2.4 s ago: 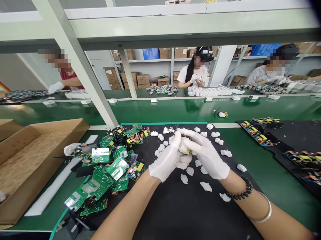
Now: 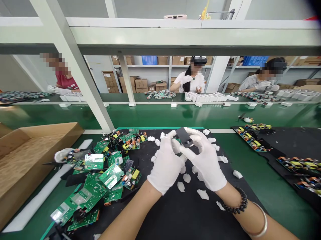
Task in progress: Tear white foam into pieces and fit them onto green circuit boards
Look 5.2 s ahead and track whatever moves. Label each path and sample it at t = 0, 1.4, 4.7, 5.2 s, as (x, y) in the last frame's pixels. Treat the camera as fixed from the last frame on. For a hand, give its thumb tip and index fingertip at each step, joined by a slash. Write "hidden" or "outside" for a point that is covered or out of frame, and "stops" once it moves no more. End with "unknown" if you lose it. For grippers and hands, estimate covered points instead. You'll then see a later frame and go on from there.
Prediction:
green circuit board with black flap: (181, 142) (180, 138) (227, 117) (227, 117)
white foam piece: (176, 144) (179, 138) (231, 117) (231, 117)
green circuit board with black flap: hidden hidden (166, 147) (161, 138)
left hand: (186, 153)/(179, 135) (170, 145)/(156, 126) (160, 137)/(168, 135) (155, 139)/(153, 125)
right hand: (182, 145)/(183, 138) (182, 134)/(181, 127) (172, 151)/(167, 143) (189, 151)/(180, 145)

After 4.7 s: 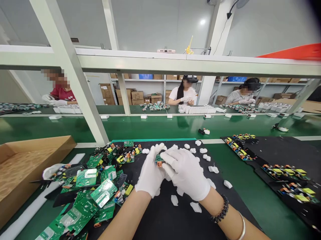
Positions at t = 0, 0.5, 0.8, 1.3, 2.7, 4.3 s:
green circuit board with black flap: (160, 159) (155, 151) (153, 156) (158, 162) (165, 166) (165, 171)
left hand: (154, 149)/(162, 147) (150, 152)/(148, 139) (151, 147)/(155, 143) (159, 147)/(162, 141) (170, 164)/(175, 164) (168, 155)/(171, 155)
right hand: (166, 163)/(160, 156) (183, 163)/(174, 157) (171, 160)/(169, 159) (168, 161)/(164, 157) (162, 173)/(168, 167) (167, 159)/(160, 158)

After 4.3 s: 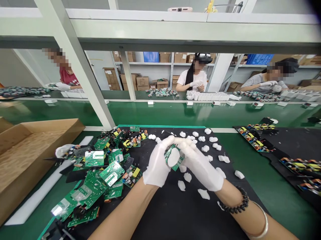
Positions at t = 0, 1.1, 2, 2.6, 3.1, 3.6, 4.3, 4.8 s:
green circuit board with black flap: (174, 157) (170, 158) (169, 159) (167, 157) stops
right hand: (177, 145)/(168, 144) (170, 157)/(162, 146) (174, 154)/(166, 151) (171, 159)/(162, 140) (174, 152)/(166, 148) (171, 158)/(162, 144) (169, 165)/(168, 138) (170, 161)/(172, 134)

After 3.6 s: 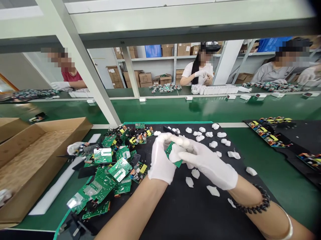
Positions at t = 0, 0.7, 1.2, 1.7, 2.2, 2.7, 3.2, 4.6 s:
green circuit board with black flap: (175, 154) (177, 152) (176, 152) (178, 152) (180, 154) (181, 153) (176, 153) (178, 154)
left hand: (169, 135)/(177, 140) (168, 134)/(173, 141) (174, 136)/(182, 148) (176, 138)/(184, 150) (184, 141)/(188, 151) (183, 142)/(189, 149) (171, 134)/(172, 145) unknown
right hand: (179, 154)/(168, 140) (176, 161)/(174, 133) (177, 157)/(178, 129) (176, 155)/(183, 132) (182, 151)/(179, 131) (181, 150)/(176, 133) (177, 155)/(177, 131) (179, 155)/(173, 137)

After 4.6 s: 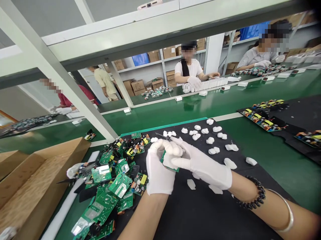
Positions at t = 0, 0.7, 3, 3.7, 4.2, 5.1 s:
right hand: (171, 162)/(164, 144) (170, 165)/(169, 138) (171, 169)/(167, 143) (168, 162)/(164, 147) (173, 172)/(165, 149) (170, 161)/(163, 148)

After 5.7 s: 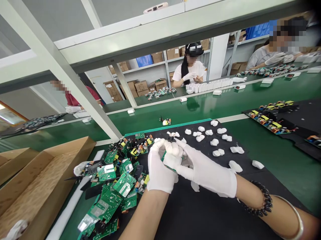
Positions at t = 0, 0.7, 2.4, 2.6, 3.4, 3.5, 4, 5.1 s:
green circuit board with black flap: (172, 161) (170, 161) (172, 158) (172, 158) (177, 161) (178, 162) (180, 160) (179, 158)
white foam piece: (173, 160) (170, 160) (172, 158) (172, 157) (178, 161) (179, 163) (181, 158) (179, 156)
left hand: (163, 139)/(167, 152) (165, 140)/(164, 152) (164, 140)/(171, 144) (164, 139)/(171, 144) (171, 142)/(182, 144) (173, 142)/(185, 147) (174, 142)/(182, 149) (176, 139)/(185, 146)

